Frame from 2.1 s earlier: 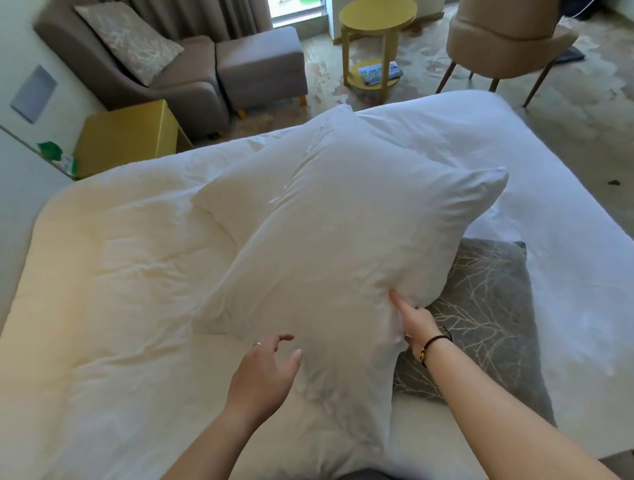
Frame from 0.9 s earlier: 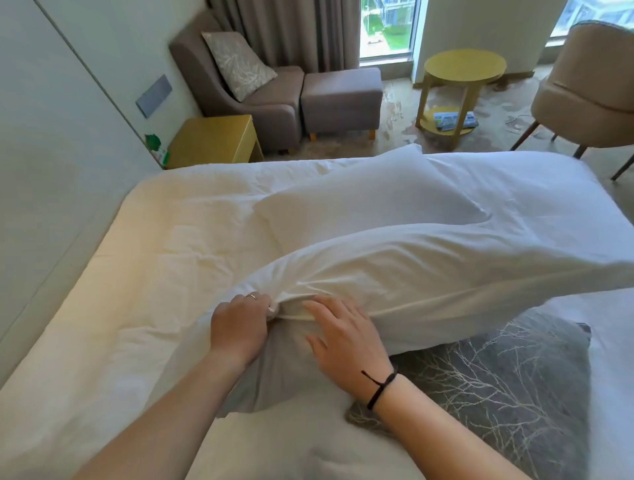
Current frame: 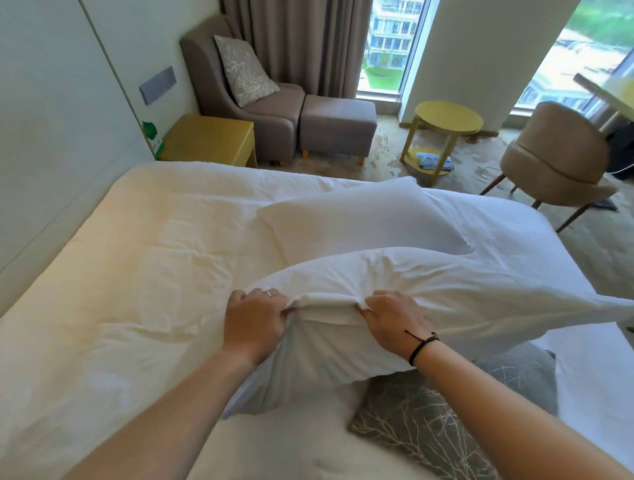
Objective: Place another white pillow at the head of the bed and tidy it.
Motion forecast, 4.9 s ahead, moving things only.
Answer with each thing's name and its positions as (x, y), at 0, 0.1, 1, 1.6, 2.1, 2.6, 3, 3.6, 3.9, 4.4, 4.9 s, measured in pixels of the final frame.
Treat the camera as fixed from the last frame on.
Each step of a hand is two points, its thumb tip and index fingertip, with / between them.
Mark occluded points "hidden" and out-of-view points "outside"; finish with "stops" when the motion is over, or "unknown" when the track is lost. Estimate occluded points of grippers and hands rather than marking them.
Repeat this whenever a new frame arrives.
large white pillow: (381, 312) (347, 316) (82, 318) (69, 327) (92, 328) (39, 302) outside outside outside outside (98, 270)
left hand: (285, 309)/(281, 315) (260, 277)/(260, 280) (56, 351)/(55, 334) (5, 377)/outside (17, 406)/(21, 422) outside outside outside outside outside (45, 292)/(56, 275)
right hand: (358, 302)/(380, 322) (332, 286)/(358, 305) (110, 274)/(118, 281) (63, 319)/(30, 320) (63, 295)/(70, 304) (70, 240)/(59, 249) outside (4, 266)/(56, 235) outside/(45, 237) outside/(9, 256) (156, 327)/(192, 309)

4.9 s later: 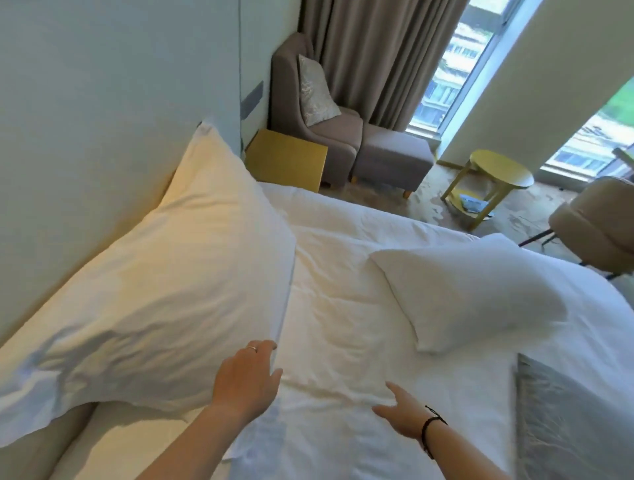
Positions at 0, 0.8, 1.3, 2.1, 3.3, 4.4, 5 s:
smaller white pillow: (471, 292) (478, 291) (480, 291) (493, 358) (454, 362) (308, 323) (297, 317)
left hand: (281, 365)/(276, 341) (365, 378)/(359, 357) (393, 366)/(388, 347) (494, 424)/(486, 355) (364, 387)/(362, 378) (252, 365)/(237, 354) (189, 395)/(199, 387)
right hand: (371, 407)/(386, 382) (442, 339)/(442, 349) (446, 333)/(447, 337) (489, 379)/(496, 395) (469, 375)/(465, 372) (284, 316)/(291, 298) (251, 368)/(248, 335)

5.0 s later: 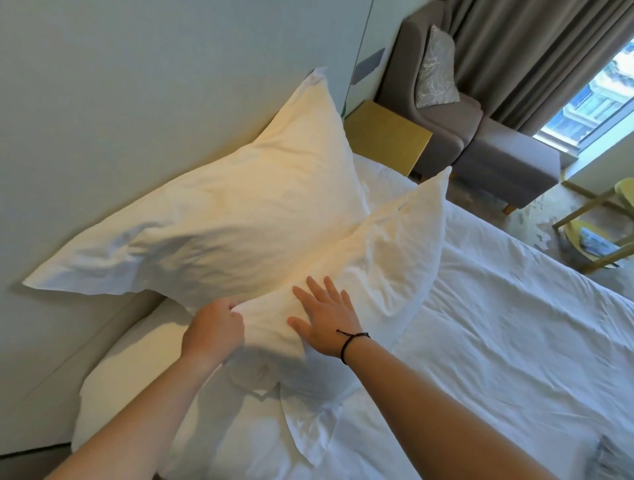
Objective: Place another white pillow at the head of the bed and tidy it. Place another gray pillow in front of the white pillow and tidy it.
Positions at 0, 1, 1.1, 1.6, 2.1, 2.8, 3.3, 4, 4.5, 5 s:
smaller white pillow: (347, 292) (324, 274) stops
gray branch-patterned pillow: (611, 462) (611, 462) (611, 462) outside outside outside outside (525, 389) (443, 299) (450, 271)
left hand: (230, 317)/(240, 314) (462, 447)/(471, 439) (477, 458)/(485, 448) (451, 478)/(455, 466) outside outside/(470, 456) outside (554, 412)/(518, 410) (363, 354)/(355, 340) (201, 259)/(191, 242)
right hand: (291, 317)/(296, 285) outside outside outside outside (484, 476)/(474, 475) outside/(481, 422) (600, 346)/(614, 354) (400, 308)/(408, 297) (373, 263)/(379, 254)

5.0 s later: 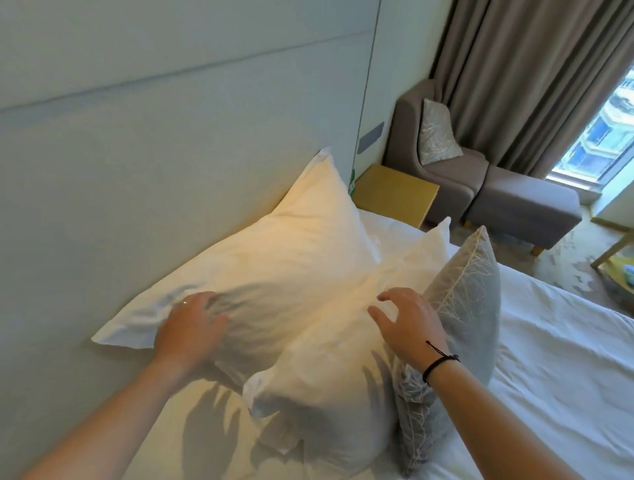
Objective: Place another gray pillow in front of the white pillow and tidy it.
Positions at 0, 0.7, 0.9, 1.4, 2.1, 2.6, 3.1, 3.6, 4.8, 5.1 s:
large white pillow: (272, 272) (272, 272) (272, 272) (271, 272) (267, 257) (253, 267) (231, 258) (254, 262) (292, 243) (296, 232)
left hand: (225, 311)/(218, 297) (214, 271)/(204, 260) (217, 263)/(209, 258) (220, 270)/(208, 281) (215, 243)/(206, 256) (208, 256)/(203, 263) (159, 252)/(145, 264) (202, 246)/(204, 248) (296, 164)/(294, 163) (280, 218)/(279, 200)
right hand: (369, 306)/(376, 298) (241, 262)/(240, 244) (253, 250)/(247, 228) (281, 235)/(259, 219) (280, 210)/(287, 204) (265, 222)/(275, 197) (226, 252)/(254, 234) (285, 247)/(304, 239) (294, 245)/(322, 245) (279, 251)/(309, 247)

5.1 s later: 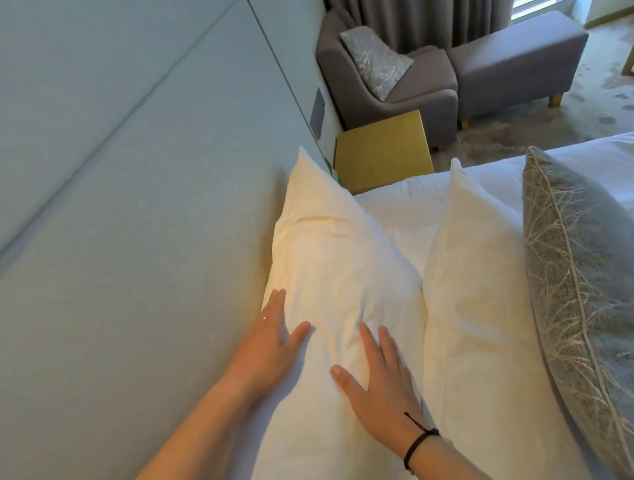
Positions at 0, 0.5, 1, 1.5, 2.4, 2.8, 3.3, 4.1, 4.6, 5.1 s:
large white pillow: (337, 317) (316, 373) (311, 425) (320, 417) (329, 381) (321, 421) stops
smaller white pillow: (480, 332) (480, 332) (480, 332) (480, 332) (480, 332) (480, 332) (479, 399) (484, 414) (483, 445) outside
left hand: (307, 322)/(287, 289) outside outside (271, 438)/(247, 426) (281, 331)/(276, 328) outside outside outside outside outside
right hand: (337, 364)/(365, 322) (305, 467)/(336, 389) outside/(323, 419) (379, 463)/(392, 391) outside/(426, 420) outside/(470, 451) (442, 331)/(438, 328) (455, 331)/(461, 334) outside outside

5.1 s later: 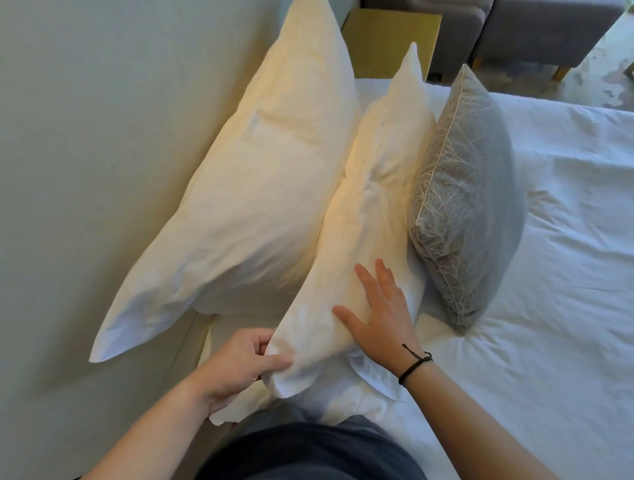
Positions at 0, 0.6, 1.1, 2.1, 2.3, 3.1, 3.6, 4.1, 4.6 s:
smaller white pillow: (362, 233) (365, 216) (378, 214) (377, 221) (373, 221) (388, 174) (388, 174) (388, 174) (350, 219)
gray branch-patterned pillow: (468, 198) (468, 198) (476, 178) (468, 198) (474, 193) (447, 228) (410, 191) (429, 178) (438, 183)
left hand: (295, 366)/(301, 354) (295, 293)/(290, 273) (376, 148)/(369, 147) (374, 144)/(362, 150) (390, 149)/(365, 164) (426, 194)/(403, 204) (390, 151)/(369, 170) (347, 244)/(324, 218) (315, 338)/(296, 310)
right hand: (338, 306)/(359, 264) (340, 268)/(347, 244) (427, 208)/(444, 161) (453, 242)/(467, 249) (441, 239)/(458, 248) (480, 219)/(494, 228) (433, 188)/(427, 203) (434, 180)/(448, 184) (388, 223)/(433, 193)

